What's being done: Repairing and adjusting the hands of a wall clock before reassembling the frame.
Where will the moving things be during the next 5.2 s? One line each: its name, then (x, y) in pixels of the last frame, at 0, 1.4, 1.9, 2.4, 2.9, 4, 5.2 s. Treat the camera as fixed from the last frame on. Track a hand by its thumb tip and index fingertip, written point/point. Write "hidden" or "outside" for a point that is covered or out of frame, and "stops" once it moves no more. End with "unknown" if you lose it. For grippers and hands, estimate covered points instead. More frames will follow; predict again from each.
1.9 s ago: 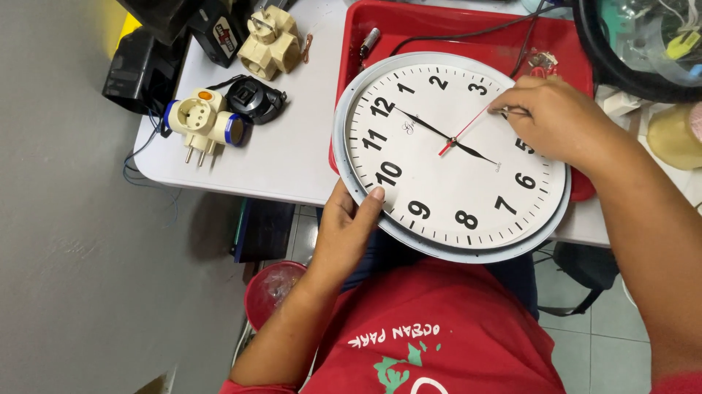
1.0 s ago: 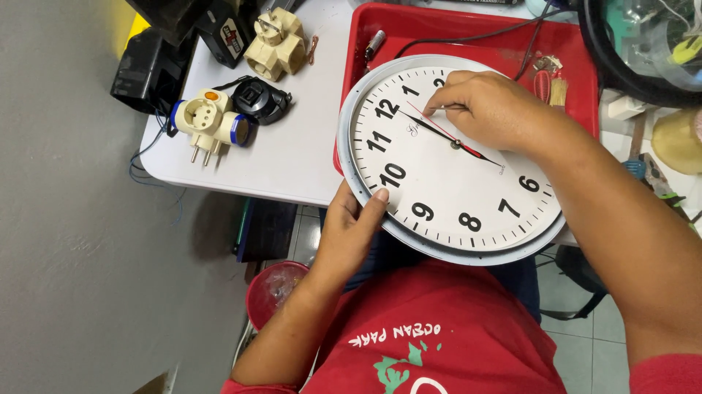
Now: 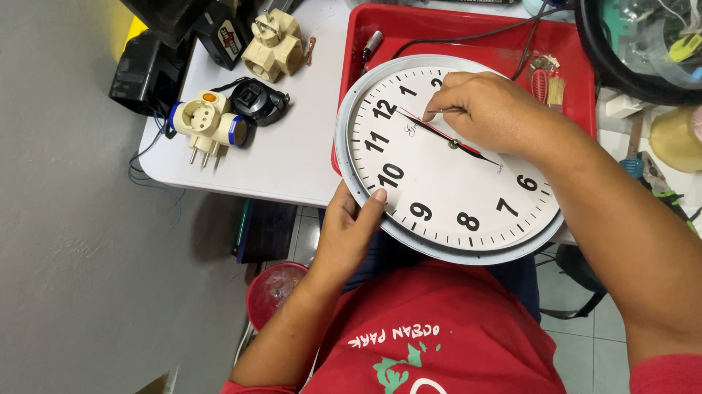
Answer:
white round wall clock: (452, 159) (509, 161) (509, 161) (502, 160) (506, 161) (433, 132) (428, 128)
thin metal hand tool: (452, 111) (679, 232) (679, 234) (669, 239) (673, 238) (465, 291) (464, 148)
left hand: (380, 192)/(383, 172) (469, 213)/(456, 176) (466, 213)/(458, 182) (450, 210)/(444, 174) (454, 211)/(448, 177) (342, 150)/(332, 134) (336, 91)/(314, 104)
right hand: (450, 109)/(426, 120) (623, 207)/(639, 175) (621, 208)/(637, 179) (618, 217)/(624, 187) (626, 214)/(632, 182) (456, 251)/(446, 231) (456, 154)/(484, 132)

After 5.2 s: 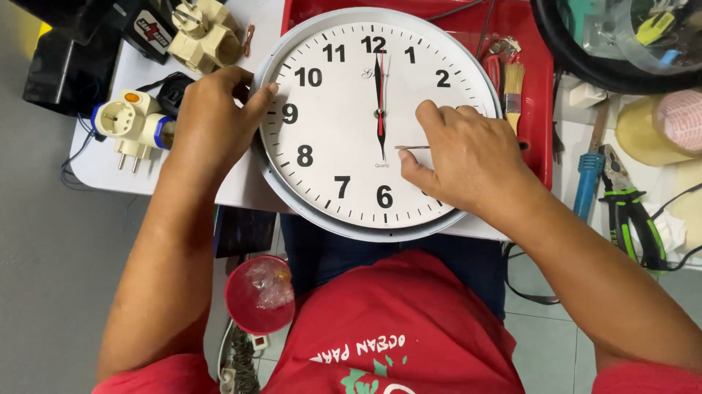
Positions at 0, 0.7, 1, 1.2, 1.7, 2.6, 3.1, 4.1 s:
white round wall clock: (378, 124) (407, 128) stops
thin metal hand tool: (415, 147) (430, 131) (429, 138) (428, 137) (429, 143) (428, 152) (427, 143) (424, 137)
left hand: (272, 87)/(252, 101) (382, 136)/(391, 132) (385, 144)/(402, 126) (386, 144)/(402, 130) (382, 146)/(403, 133) (383, 147)/(404, 131) (385, 147)/(404, 129) (376, 155)/(404, 135)
right hand: (405, 153)/(435, 129) (465, 130)/(456, 148) (460, 129)/(456, 147) (451, 134)/(448, 142) (449, 138)/(447, 148) (447, 150)/(446, 152) (446, 142)/(440, 141) (446, 134)/(442, 142)

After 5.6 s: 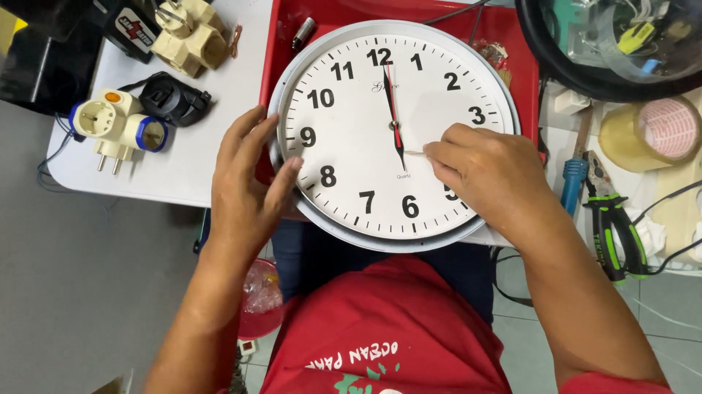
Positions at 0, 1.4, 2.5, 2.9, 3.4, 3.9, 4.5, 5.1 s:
white round wall clock: (394, 136) (429, 186) (448, 196) (453, 186) stops
left hand: (297, 156)/(275, 117) (327, 238)/(332, 212) (340, 235)/(332, 197) (341, 203)/(333, 183) (335, 204)/(331, 190) (338, 203)/(333, 190) (339, 205)/(334, 192) (341, 207)/(335, 192)
right hand: (432, 156)/(431, 159) (534, 220)/(549, 172) (552, 197)/(564, 153) (563, 172)/(567, 145) (550, 201)/(558, 154) (557, 201)/(563, 157) stops

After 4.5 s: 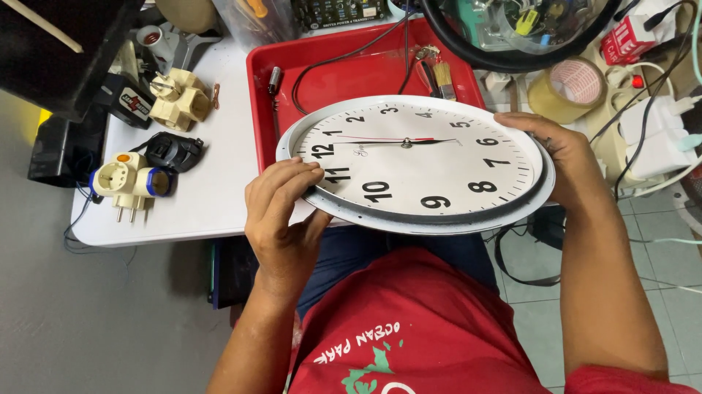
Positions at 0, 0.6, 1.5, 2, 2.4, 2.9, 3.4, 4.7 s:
white round wall clock: (415, 164) (416, 165) (415, 165) (386, 177) (370, 173) (349, 164) (288, 157) (335, 202)
thin metal hand tool: hidden hidden hidden hidden hidden (556, 194) (517, 101) (498, 94)
left hand: (325, 190)/(317, 176) (328, 191)/(318, 175) (328, 192)/(318, 175) (308, 237)/(329, 204) (328, 217)/(332, 199) (285, 239)/(290, 219) (209, 225)/(223, 201) (227, 222)/(249, 206)
right hand: (510, 156)/(502, 120) (511, 155)/(502, 120) (512, 155)/(502, 121) (484, 187)/(476, 161) (493, 201)/(461, 176) (508, 193)/(522, 158) (522, 121)/(509, 123) (490, 101)/(501, 90)

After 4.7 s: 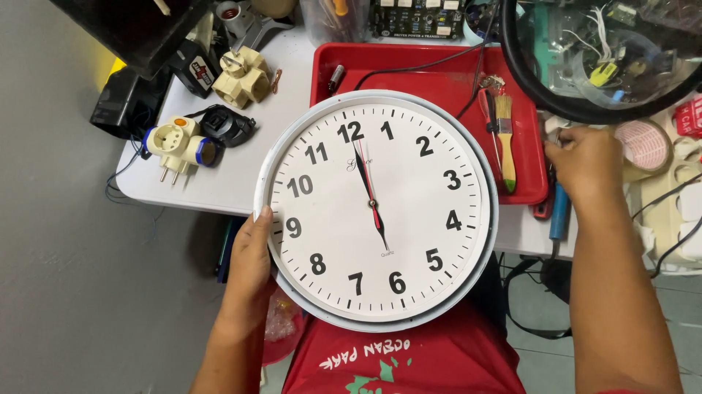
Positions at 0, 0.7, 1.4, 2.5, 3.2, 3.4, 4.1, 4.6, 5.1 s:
white round wall clock: (375, 210) (371, 205) (375, 220) (406, 199) (398, 189) (390, 189) (376, 192) stops
black-rimmed clear clock cover: (609, 44) (609, 44) (609, 44) (609, 44) (609, 44) (609, 44) (609, 44) (640, 20) (650, 16)
left hand: (269, 207)/(290, 195) (263, 206)/(287, 197) (265, 213)/(288, 205) (303, 192)/(318, 188) (291, 187)/(311, 182) (284, 188)/(301, 182) (272, 196)/(292, 182) stops
right hand: (545, 143)/(558, 135) (552, 147)/(572, 136) (549, 177)/(542, 162) (552, 232)/(516, 215) (618, 171)/(604, 148) (619, 149)/(601, 131) (609, 111)/(600, 116) (656, 72)/(627, 58) (649, 63)/(627, 56)

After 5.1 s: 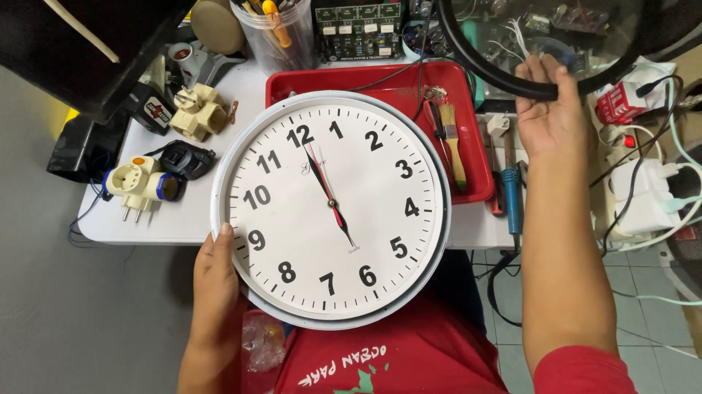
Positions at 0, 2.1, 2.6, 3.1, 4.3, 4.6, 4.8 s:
white round wall clock: (330, 209) hidden (124, 206) (246, 179) (215, 182) (265, 182) (315, 174)
black-rimmed clear clock cover: (545, 28) (366, 172) (372, 171) (410, 168) (394, 167) stops
right hand: (562, 67)/(546, 61) (392, 222)/(390, 208) (397, 219)/(392, 212) (379, 266)/(414, 235) (401, 267)/(406, 224) (436, 254)/(426, 207) (452, 245)/(439, 199)

